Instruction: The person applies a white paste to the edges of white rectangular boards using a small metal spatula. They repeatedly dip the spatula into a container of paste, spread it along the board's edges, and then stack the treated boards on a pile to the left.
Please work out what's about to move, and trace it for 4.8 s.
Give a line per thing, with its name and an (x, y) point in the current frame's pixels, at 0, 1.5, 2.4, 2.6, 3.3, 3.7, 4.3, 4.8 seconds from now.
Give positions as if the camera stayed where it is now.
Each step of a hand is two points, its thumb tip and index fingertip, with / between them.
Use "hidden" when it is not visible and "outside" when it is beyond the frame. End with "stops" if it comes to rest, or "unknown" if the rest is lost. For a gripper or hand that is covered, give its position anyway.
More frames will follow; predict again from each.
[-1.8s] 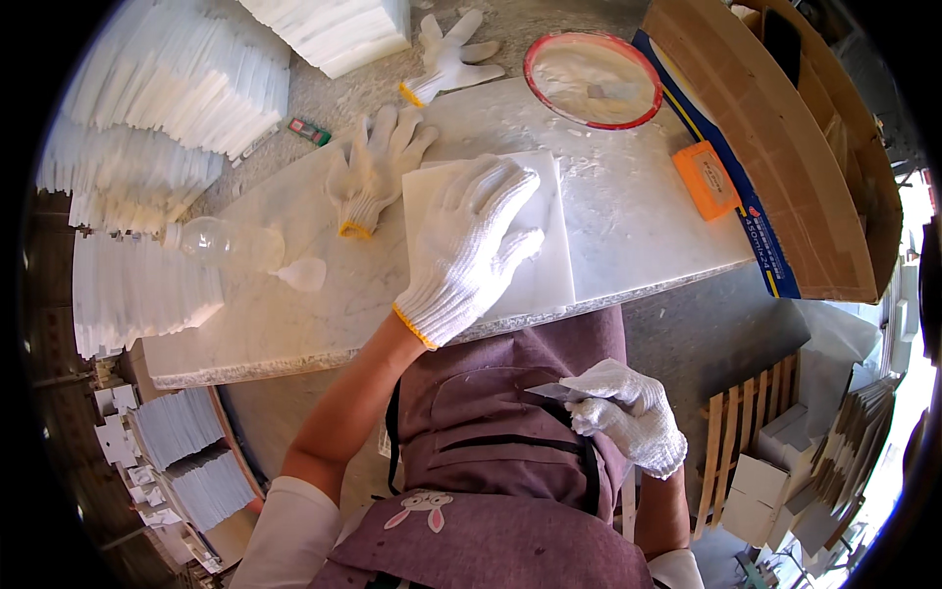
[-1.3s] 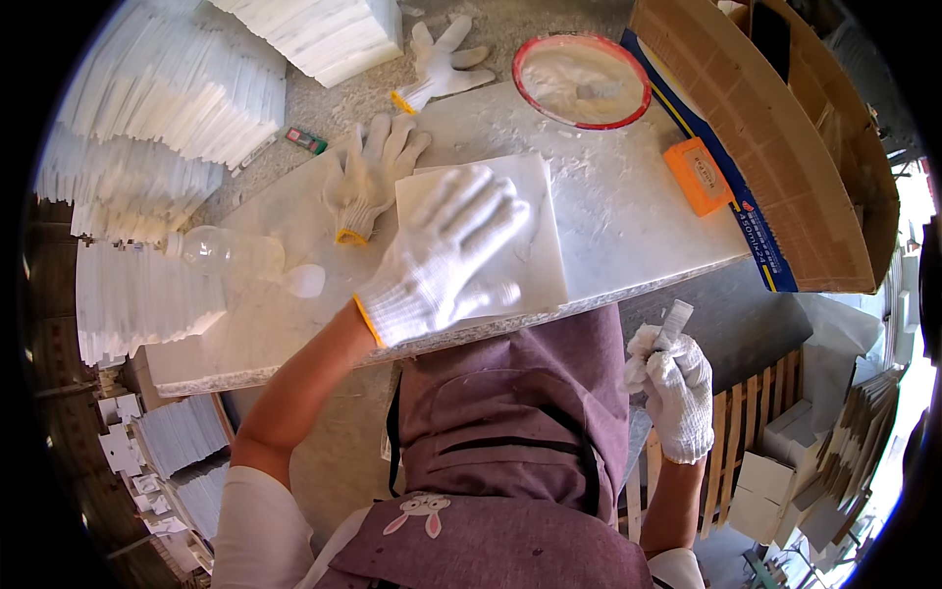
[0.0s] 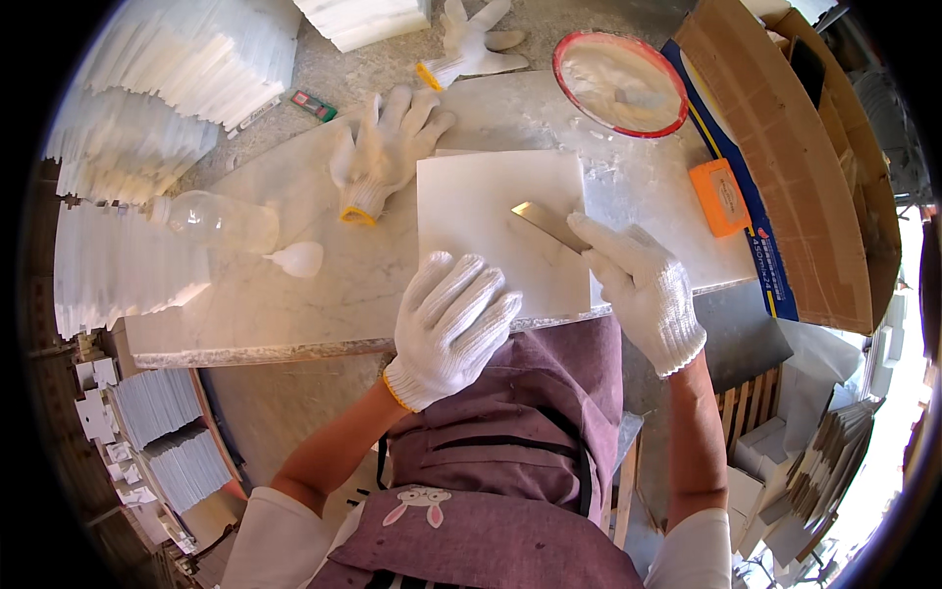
flat metal spatula blade: (549, 225) (529, 251) (528, 227) (528, 240) (530, 253) (540, 218) (539, 398) (494, 401)
left hand: (502, 321)/(512, 297) (501, 312)/(515, 301) (503, 312)/(514, 299) (505, 310)/(514, 298) (504, 309)/(517, 298) (503, 309)/(515, 293) (494, 293)/(505, 232) (511, 452)/(526, 404)
right hand: (601, 260)/(583, 223) (595, 272)/(562, 244) (595, 245)/(558, 222) (591, 246)/(559, 222) (596, 275)/(567, 245) (598, 239)/(568, 213) (581, 416)/(562, 385) (531, 440)/(519, 405)

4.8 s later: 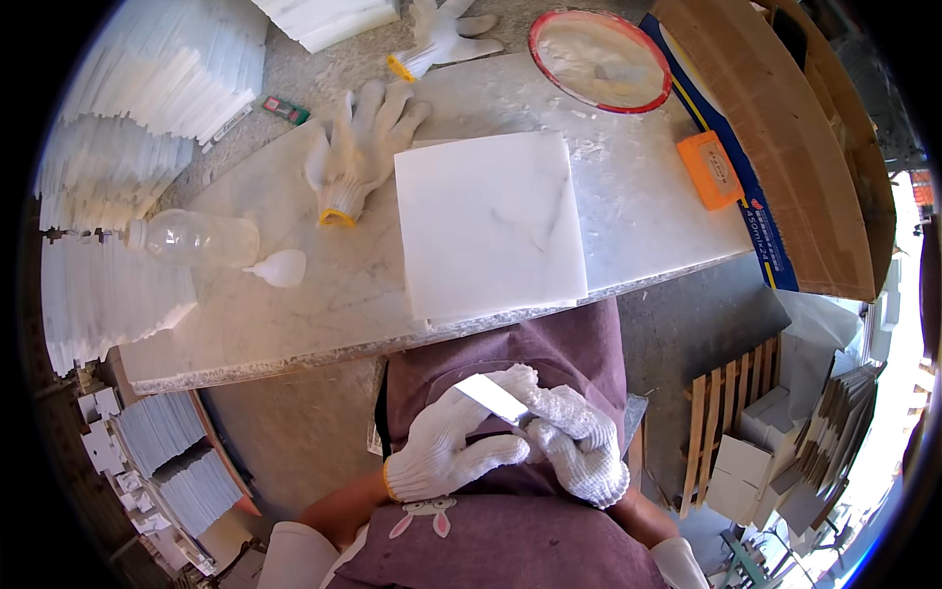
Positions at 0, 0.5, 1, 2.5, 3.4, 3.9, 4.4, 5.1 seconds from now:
flat metal spatula blade: (493, 399) (470, 398) (478, 391) (392, 335) (408, 349) (412, 337) (402, 345) hidden
flat metal spatula blade: (621, 74) (621, 74) (621, 74) (577, 232) (425, 325) (406, 345) (410, 321) (395, 322)
left hand: (516, 449)/(527, 398) (509, 427)/(518, 402) (513, 409)/(518, 380) (399, 376)/(404, 362) (397, 374)/(409, 367) (404, 371)/(410, 367) (394, 369)/(400, 367) (397, 393)/(395, 383)
right hand: (536, 434)/(519, 401) (517, 422)/(497, 394) (514, 421)/(500, 386) (644, 265)/(636, 213) (459, 352)/(448, 317) (443, 375)/(429, 340) (443, 356)/(427, 324) (423, 364)/(401, 336)

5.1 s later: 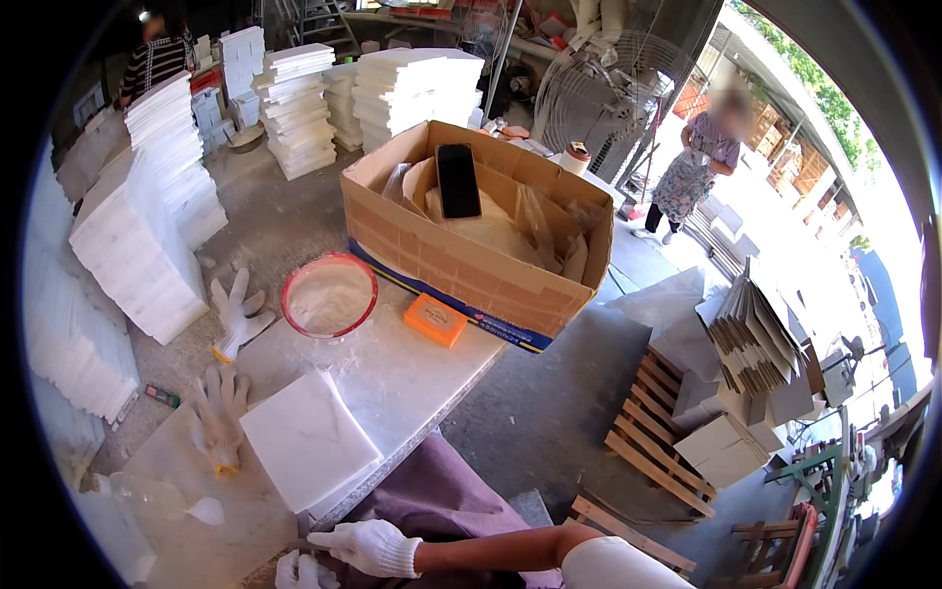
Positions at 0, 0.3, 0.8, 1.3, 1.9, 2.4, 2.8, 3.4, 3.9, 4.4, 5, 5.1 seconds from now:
white square marble tile: (309, 439) (309, 439) (309, 439) (309, 439) (309, 439) (309, 439) (309, 439) (309, 439) (320, 441) (352, 471) (345, 466) (342, 462)
flat metal spatula blade: (299, 525) (296, 527) (300, 539) (418, 414) (433, 405) (452, 418) (455, 478) (389, 546) (325, 520) (417, 482) (374, 505) (369, 508)
left hand: (319, 563)/(316, 560) (319, 561)/(304, 549) (304, 577)/(287, 572) (294, 444)/(285, 431) (297, 308)/(295, 306) (317, 390)/(302, 346) (437, 586)/(428, 544) (248, 469)/(236, 438) (262, 436)/(262, 413) (313, 521)/(308, 500) (324, 456)/(310, 425) (334, 435)/(319, 398)
right hand: (336, 548)/(310, 534) (331, 540)/(302, 522) (346, 552)/(319, 527) (443, 448)/(434, 405) (456, 436)/(448, 403) (471, 452)/(468, 413) (472, 497)/(456, 499) (405, 550)/(390, 544) (347, 533)/(339, 524) (414, 503)/(402, 487) (391, 510)/(385, 495) (391, 505)/(381, 490)

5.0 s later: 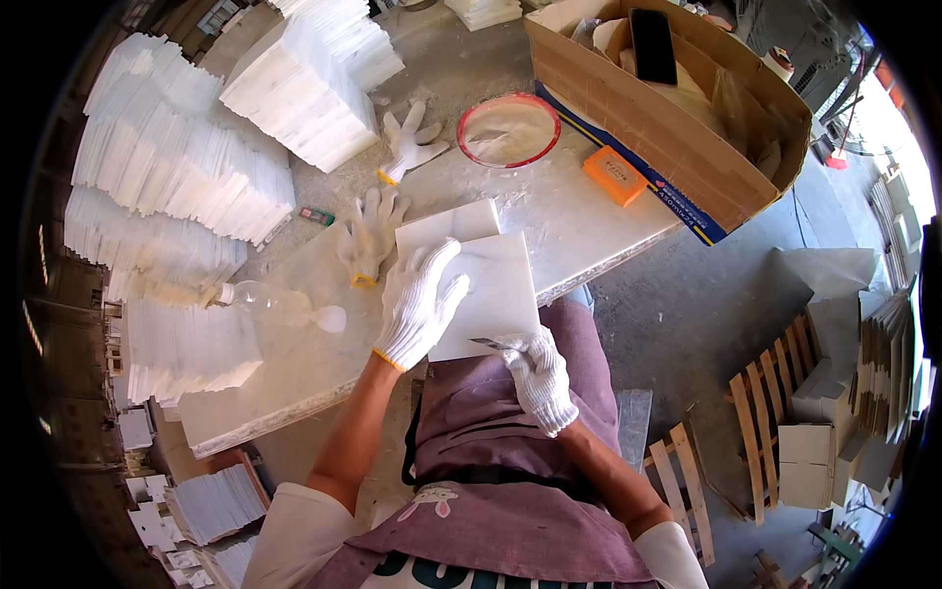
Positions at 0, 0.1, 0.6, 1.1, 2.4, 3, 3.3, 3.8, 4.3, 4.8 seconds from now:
white square marble tile: (478, 296) (477, 291) (449, 261) (451, 235) (458, 227) stops
flat metal spatula blade: (492, 343) (485, 344) (463, 318) (558, 221) (561, 152) (521, 150) (521, 149) (484, 164) stops
left hand: (461, 280)/(456, 247) (479, 263)/(473, 224) (445, 234)/(418, 214) (417, 201)/(415, 205) (419, 194)/(417, 199) (419, 196)/(417, 203) (420, 193)/(418, 203) stops
right hand: (506, 352)/(506, 335) (507, 348)/(504, 329) (494, 309)/(480, 294) (561, 239)/(562, 231) (571, 162)/(572, 148) (533, 149)/(538, 149) (549, 155)/(543, 148) (519, 164)/(510, 155) (513, 169)/(503, 158) (511, 173)/(505, 159)

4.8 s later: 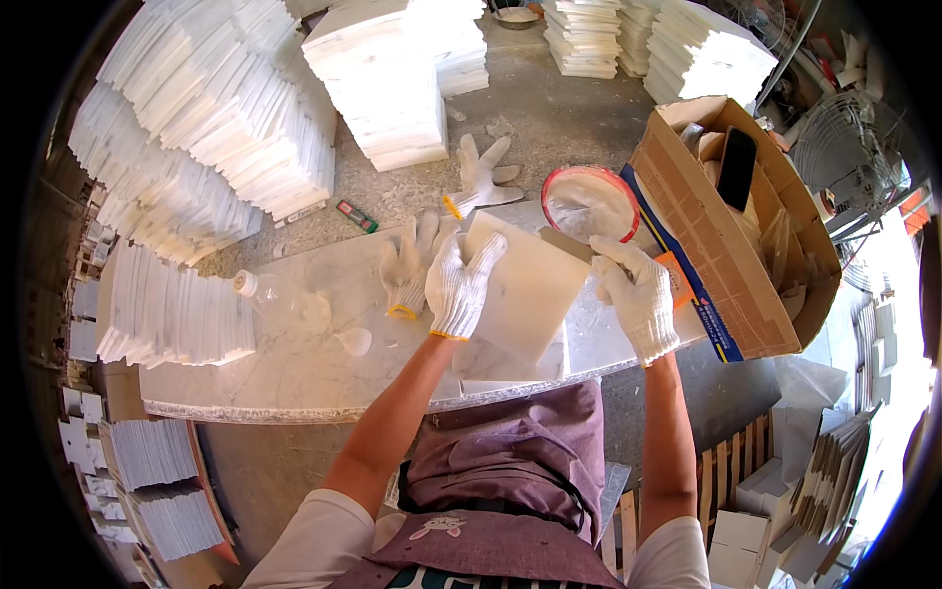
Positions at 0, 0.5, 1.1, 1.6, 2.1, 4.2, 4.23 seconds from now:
flat metal spatula blade: (567, 243) (565, 244) (597, 234) (553, 238) (555, 231) (610, 234) (610, 234)
small white squeeze bottle: (355, 340) (355, 340) (355, 340) (355, 340) (355, 340) (354, 317) (353, 316)
right hand: (599, 264)/(594, 245) (600, 264)/(596, 244) (627, 261)/(618, 244) (593, 240)/(582, 228) (593, 232)/(582, 221) (361, 329)/(356, 298) (360, 328)/(355, 292)

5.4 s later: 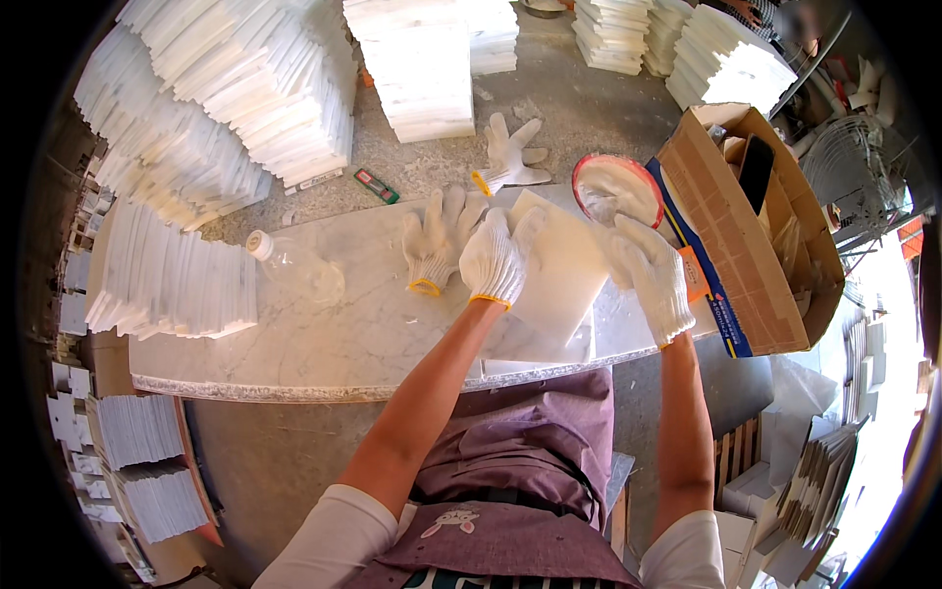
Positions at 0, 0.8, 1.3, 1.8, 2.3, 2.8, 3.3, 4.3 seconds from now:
white square marble tile: (551, 268) (549, 268) (551, 268) (566, 252) (563, 265) (562, 268) (552, 269) (534, 204)
small white squeeze bottle: (615, 258) (613, 255) (620, 255) (438, 261) (354, 299) (361, 302) (361, 302) hidden
left hand: (538, 218)/(505, 225) (538, 219)/(508, 226) (542, 217)/(508, 234) (481, 233)/(493, 233) (546, 222)/(517, 233) (548, 222)/(516, 231) (536, 221)/(504, 229) (553, 148)/(521, 144)
right hand: (622, 242)/(620, 222) (615, 235)/(611, 218) (622, 234)/(618, 214) (442, 282)/(433, 250) (361, 302)/(361, 295) (377, 286)/(366, 262) (591, 353)/(598, 330) (651, 228)/(651, 224)

